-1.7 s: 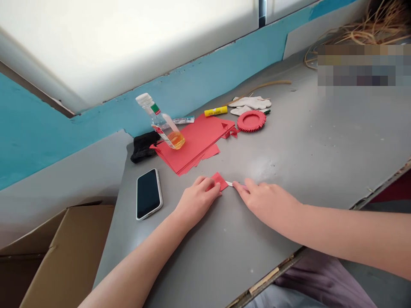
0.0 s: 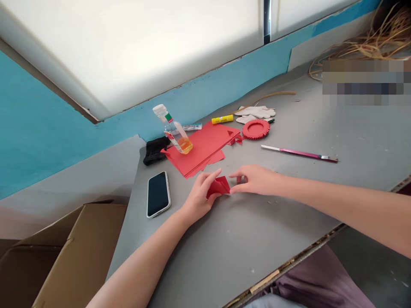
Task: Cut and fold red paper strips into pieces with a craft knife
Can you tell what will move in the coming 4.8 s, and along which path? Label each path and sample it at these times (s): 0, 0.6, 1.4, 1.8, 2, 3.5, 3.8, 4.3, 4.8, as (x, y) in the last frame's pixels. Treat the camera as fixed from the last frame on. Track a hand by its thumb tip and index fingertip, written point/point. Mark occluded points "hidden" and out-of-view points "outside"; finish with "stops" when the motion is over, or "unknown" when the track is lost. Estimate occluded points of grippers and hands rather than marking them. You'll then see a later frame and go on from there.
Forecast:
small stack of red paper squares: (218, 187) (208, 173) (209, 170) (211, 171) (205, 165) (211, 177) stops
left hand: (217, 191)/(220, 170) (203, 179)/(201, 162) (201, 175)/(205, 167) (200, 176)/(207, 169) (193, 175)/(201, 166) (206, 174)/(209, 174) (208, 175)/(211, 174) (207, 173)/(207, 169) (205, 177)/(207, 169)
right hand: (233, 189)/(232, 180) (215, 175)/(213, 173) (218, 165)/(214, 167) (217, 162)/(215, 165) (216, 158)/(218, 161) (212, 169)/(209, 175) (214, 165)/(217, 175) (214, 160)/(212, 163) (212, 166)/(216, 172)

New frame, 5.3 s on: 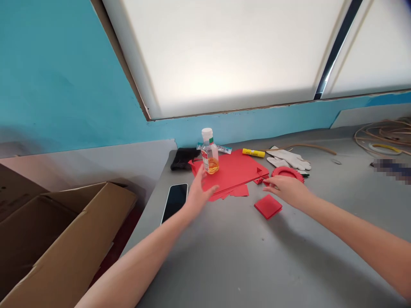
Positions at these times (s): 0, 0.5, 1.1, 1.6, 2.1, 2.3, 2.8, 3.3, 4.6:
clear bottle with white cap and amber liquid: (209, 154) (206, 151) (178, 148) (176, 147) (204, 154) stops
large red paper sheet: (231, 169) (231, 169) (230, 166) (236, 151) (249, 142) (241, 151) (253, 177) (247, 283) (263, 284)
left hand: (218, 184)/(204, 165) (212, 154)/(201, 150) (187, 154)/(175, 149) (188, 153)/(173, 148) (212, 161)/(201, 157) (214, 160)/(202, 152) (205, 210)/(207, 206) outside/(271, 302) (258, 296)/(253, 243)

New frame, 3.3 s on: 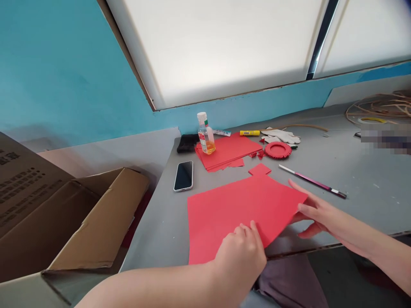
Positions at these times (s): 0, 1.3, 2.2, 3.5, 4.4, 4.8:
left hand: (248, 250)/(257, 226) (247, 222)/(246, 195) (231, 220)/(223, 195) (210, 206)/(209, 191) (214, 208)/(210, 189) (215, 208)/(210, 188)

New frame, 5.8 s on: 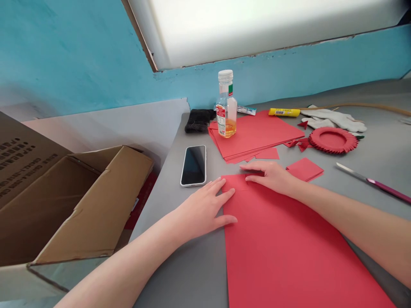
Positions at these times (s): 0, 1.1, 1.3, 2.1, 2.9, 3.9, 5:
large red paper sheet: (292, 241) (292, 241) (292, 241) (292, 241) (292, 241) (292, 241) (292, 273)
single red paper square: (235, 183) (234, 181) (234, 181) (265, 145) (278, 159) hidden hidden
left hand: (238, 220)/(234, 190) (240, 214)/(236, 196) (239, 212)/(235, 197) (233, 199)/(233, 197) (235, 199)/(232, 197) (231, 199)/(232, 196) (223, 220)/(221, 229)
right hand: (248, 177)/(240, 169) (239, 187)/(237, 176) (239, 187)/(236, 175) (271, 149)/(266, 150) (274, 161)/(263, 152) (244, 176)/(245, 166) (255, 209)/(243, 208)

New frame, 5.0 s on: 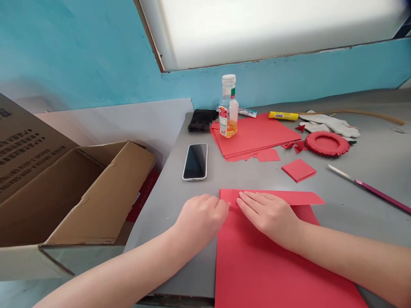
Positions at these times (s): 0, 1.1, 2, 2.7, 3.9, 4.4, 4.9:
large red paper sheet: (277, 252) (272, 245) (273, 244) (273, 245) (274, 248) (277, 252) (277, 248)
left hand: (220, 211)/(218, 219) (228, 249)/(236, 208) unknown
right hand: (250, 202)/(240, 201) (253, 212)/(239, 197) (253, 212)/(239, 197) (253, 211)/(240, 196) (253, 211)/(239, 197) (299, 207)/(278, 194) (310, 203)/(288, 195)

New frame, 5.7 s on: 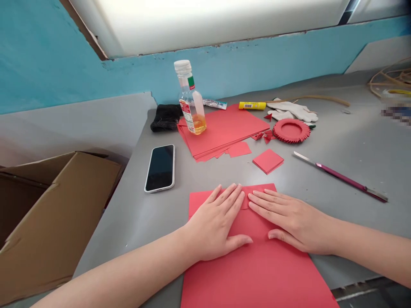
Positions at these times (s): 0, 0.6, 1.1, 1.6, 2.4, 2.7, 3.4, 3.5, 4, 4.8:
large red paper sheet: (249, 253) (252, 255) (251, 258) (251, 256) (248, 269) (253, 269) (247, 270) (247, 270) (249, 239) (263, 216)
left hand: (252, 242)/(248, 195) (256, 257)/(248, 197) (238, 252)/(232, 195) (237, 253)/(239, 202) (239, 254)/(231, 200) (260, 254)/(245, 198) (204, 218)/(187, 189) (208, 218)/(191, 190) (236, 219)/(228, 187) (246, 196)/(235, 172)
right hand: (269, 232)/(251, 205) (270, 228)/(252, 206) (244, 208)/(232, 193) (268, 200)/(261, 187) (254, 202)/(237, 191) (256, 203)/(239, 189) (255, 205)/(242, 188) (255, 203)/(243, 186) (268, 166)/(258, 157) (242, 154)/(237, 144)

